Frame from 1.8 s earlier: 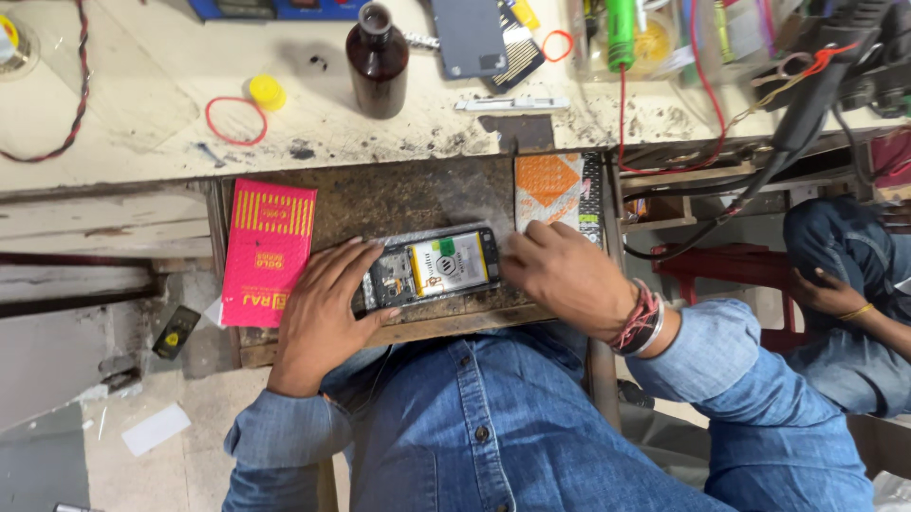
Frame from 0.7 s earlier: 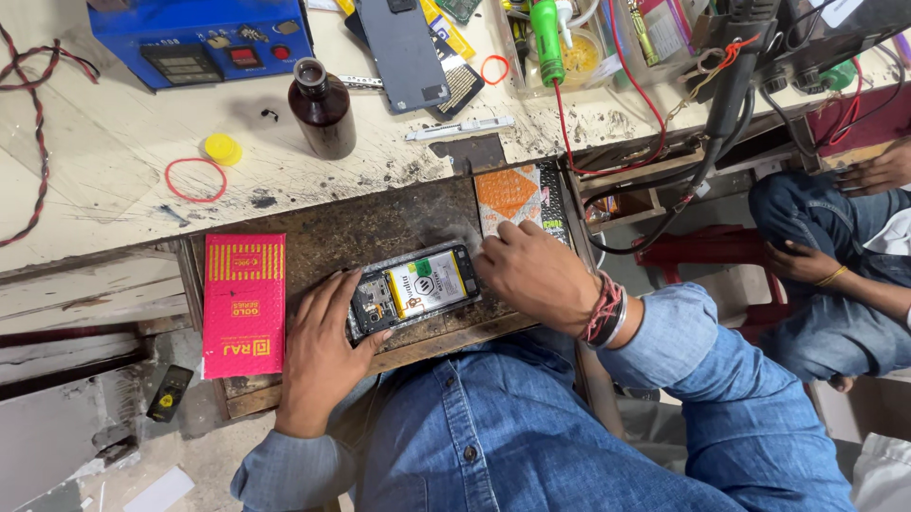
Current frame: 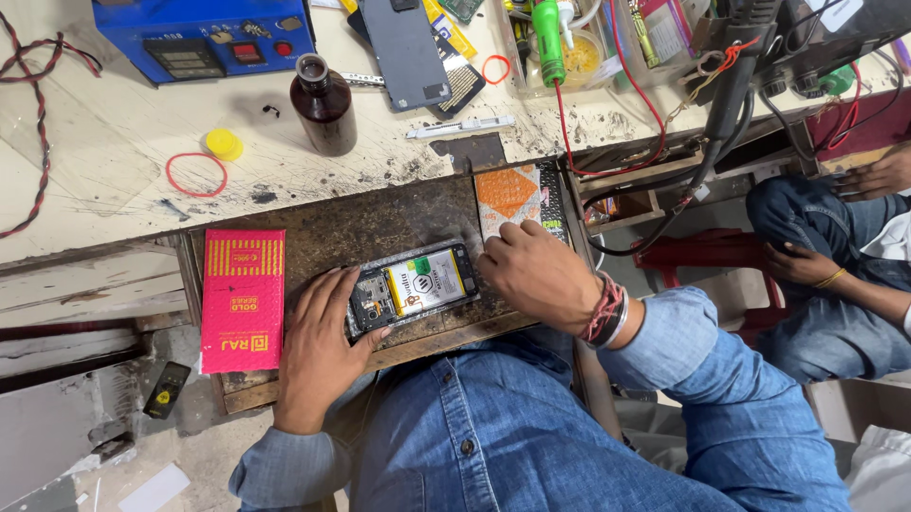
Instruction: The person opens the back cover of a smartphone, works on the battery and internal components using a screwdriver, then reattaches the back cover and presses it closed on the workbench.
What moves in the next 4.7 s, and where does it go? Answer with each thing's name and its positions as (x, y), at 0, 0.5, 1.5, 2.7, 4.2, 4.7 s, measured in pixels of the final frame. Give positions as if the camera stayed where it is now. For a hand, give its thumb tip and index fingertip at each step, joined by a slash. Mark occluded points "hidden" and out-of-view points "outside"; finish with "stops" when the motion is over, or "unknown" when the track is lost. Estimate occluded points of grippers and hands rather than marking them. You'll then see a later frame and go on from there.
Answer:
left hand: (387, 331)/(351, 269) (387, 335)/(355, 273) (405, 329)/(373, 266) (388, 325)/(356, 264) (390, 327)/(358, 264) (393, 334)/(362, 272)
right hand: (496, 282)/(493, 270) (503, 285)/(494, 272) (524, 294)/(508, 284) (491, 310)/(493, 299) (490, 309)/(493, 301) (502, 319)/(500, 310)

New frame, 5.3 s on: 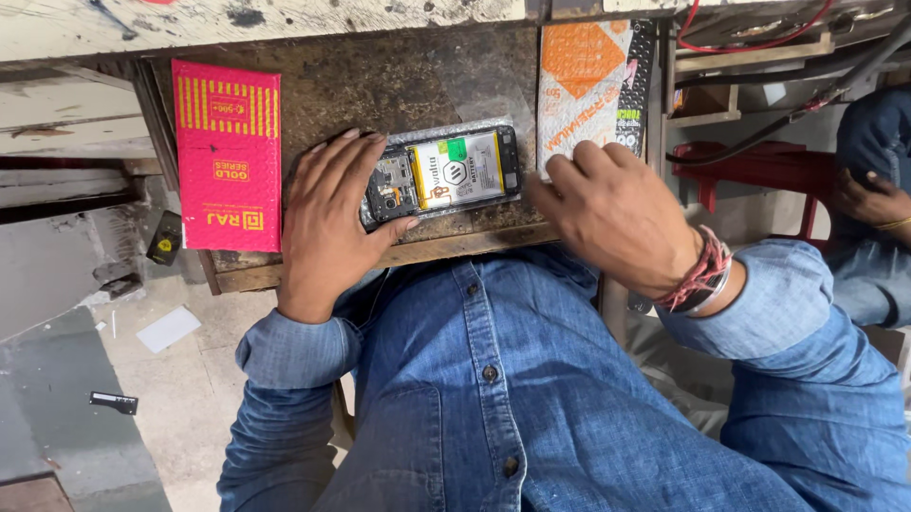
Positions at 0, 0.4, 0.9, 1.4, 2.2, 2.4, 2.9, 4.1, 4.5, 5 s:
thin metal precision screwdriver: hidden hidden (504, 200) (440, 212) (443, 211) (439, 207) (444, 207) (433, 178) (430, 180) (404, 192)
opened smartphone with exposed battery: (441, 175) (440, 174) (428, 180) (410, 186) (410, 188) (402, 184) (401, 187) (386, 189) (387, 189) (359, 198)
left hand: (413, 224)/(379, 137) (413, 224)/(378, 138) (410, 233)/(382, 141) (408, 231)/(377, 140) (410, 231)/(383, 140) (409, 234)/(398, 178) (405, 226)/(394, 182) (374, 194)/(376, 181) (375, 193)/(375, 182) (360, 194)/(363, 183)
right hand: (559, 210)/(544, 192) (570, 214)/(546, 197) (537, 208)/(515, 189) (483, 224)/(449, 201) (481, 223)/(453, 202) (458, 219)/(447, 197) (460, 214)/(454, 196) (454, 182)/(445, 170) (450, 185)/(443, 173) (420, 195)/(413, 179)

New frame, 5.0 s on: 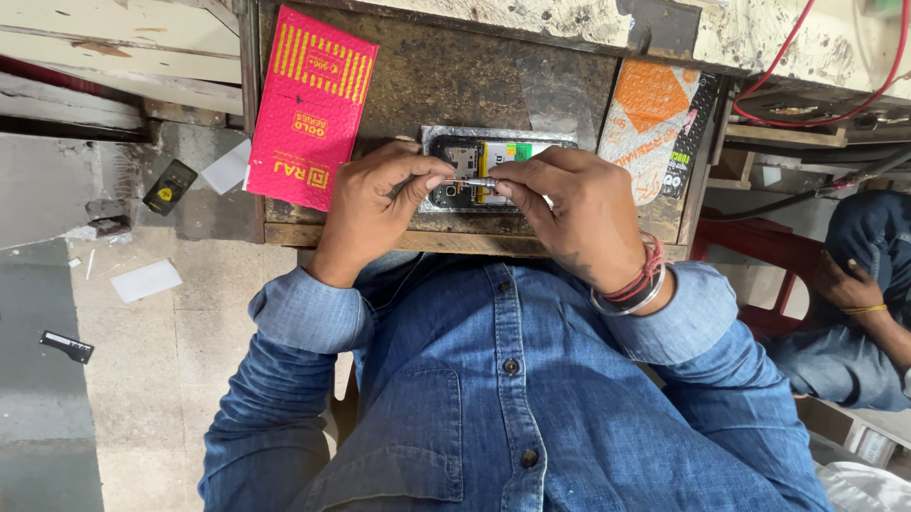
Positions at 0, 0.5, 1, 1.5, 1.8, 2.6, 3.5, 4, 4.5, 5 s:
thin metal precision screwdriver: (487, 182) (509, 148) (499, 145) (470, 147) (476, 143) (490, 133) (491, 141) (492, 145) (506, 143) (494, 149)
left hand: (440, 177)/(444, 166) (437, 174)/(436, 162) (439, 178)/(440, 169) (439, 178)/(437, 171) (439, 177)/(436, 172) (422, 170)/(435, 154) (422, 165)/(430, 152) (434, 168)/(433, 153) (425, 158)/(426, 145) (450, 134)/(451, 123)
right hand: (501, 188)/(498, 172) (524, 155)/(523, 142) (523, 154)/(512, 143) (502, 161)/(505, 154) (505, 157)/(510, 145) (511, 152)/(509, 142) (512, 151)/(504, 137) (518, 145)/(514, 132) (528, 161)/(508, 143) (499, 160)/(490, 141)

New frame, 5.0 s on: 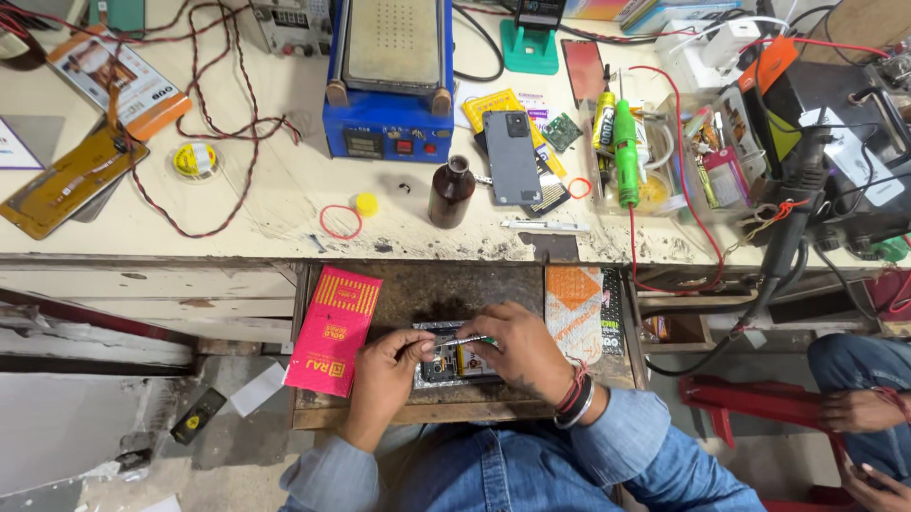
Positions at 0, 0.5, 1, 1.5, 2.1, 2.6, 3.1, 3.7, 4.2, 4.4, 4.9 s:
thin metal precision screwdriver: (467, 340) (529, 339) (555, 348) (560, 354) (717, 363) (628, 425) hidden hidden (595, 335) (524, 304) (465, 299)
opened smartphone with exposed battery: (467, 358) (467, 358) (467, 358) (467, 358) (467, 358) (467, 358) (467, 358) (467, 358) (488, 349) (486, 347) (478, 348)
left hand: (433, 333)/(434, 326) (424, 297)/(420, 291) (414, 226)/(416, 211) (378, 224)/(389, 206) (263, 364)/(247, 349) (350, 453)/(314, 441) (348, 469)/(309, 453) (367, 441)/(351, 416) (439, 364)/(432, 290) stops
right hand: (472, 348)/(463, 335) (523, 349)/(521, 333) (549, 356)/(551, 341) (561, 361)/(562, 348) (710, 357)/(704, 350) (639, 390)/(637, 404) (630, 384)/(639, 389) (728, 364)/(720, 376) (578, 350)/(572, 340) (510, 316)/(506, 309) (462, 316)/(472, 275)

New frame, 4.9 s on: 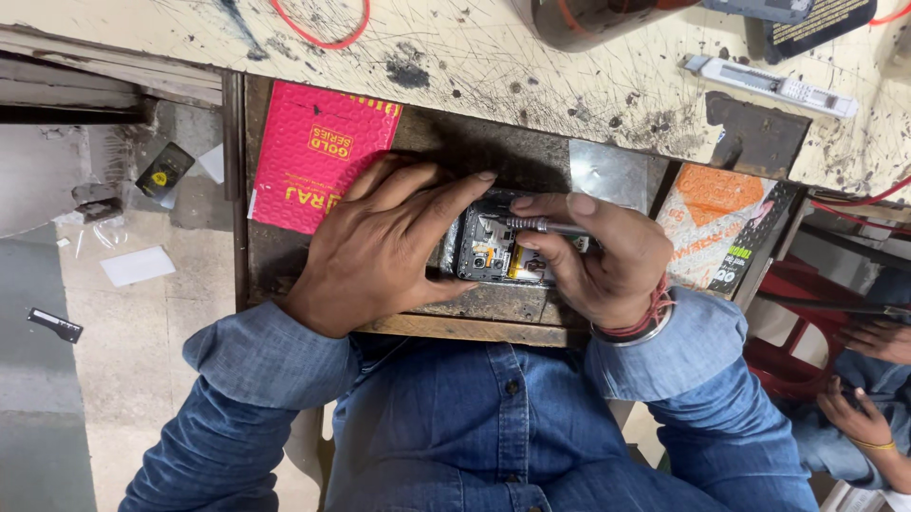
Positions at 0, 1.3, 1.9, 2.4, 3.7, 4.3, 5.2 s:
thin metal precision screwdriver: (544, 225) hidden hidden hidden hidden (497, 256) (511, 259)
opened smartphone with exposed battery: (524, 250) (498, 248) (524, 238) (514, 263) stops
left hand: (468, 289)/(480, 172) (471, 275)/(477, 164) (473, 281)/(467, 161) (471, 308)/(476, 186) (469, 262)/(468, 220) (470, 260)/(468, 232) (467, 265)/(474, 244)
right hand: (526, 241)/(579, 195) (507, 239)/(451, 219) (497, 248)/(472, 232) (515, 261)/(460, 240) (503, 269)/(476, 250) (517, 249)/(516, 224) (520, 267)/(531, 239)

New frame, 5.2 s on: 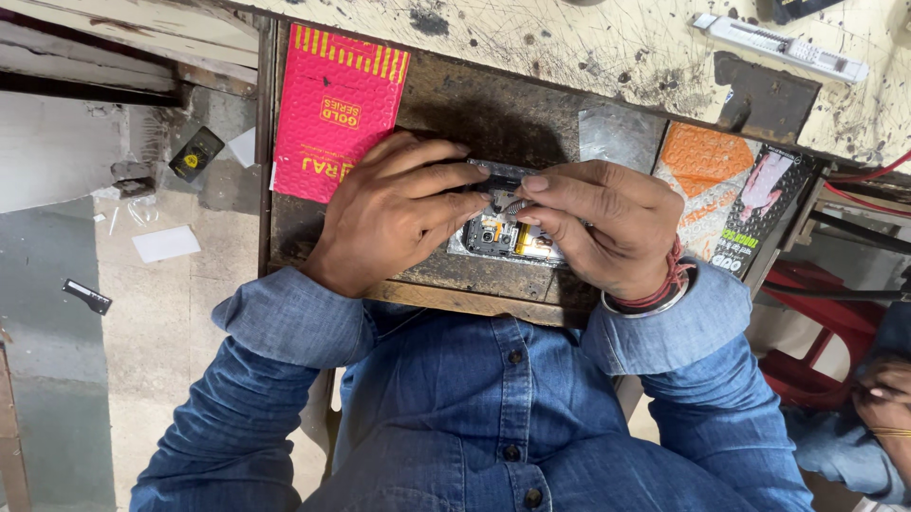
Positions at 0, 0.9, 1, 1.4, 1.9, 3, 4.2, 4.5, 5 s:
thin metal precision screwdriver: (515, 202) (503, 245) hidden hidden hidden hidden hidden hidden (529, 206)
opened smartphone with exposed battery: (524, 232) (535, 224) (535, 219) (540, 218) (537, 215) (532, 218) (540, 217) (538, 228) (532, 230)
left hand: (475, 218)/(482, 198) (470, 218)/(475, 198) (471, 217)/(477, 199) (467, 213)/(472, 194) (460, 207)/(467, 189) (460, 204)/(465, 184) (459, 210)/(468, 193) (465, 217)/(476, 198) (470, 202)/(480, 192)
right hand: (524, 212)/(534, 180) (516, 265)/(497, 261) (516, 249)/(492, 258) (517, 248)/(490, 247) (520, 241)/(491, 247) (525, 245)/(491, 232) (510, 245)/(485, 242) (530, 239)/(501, 234) (544, 211)/(529, 180)

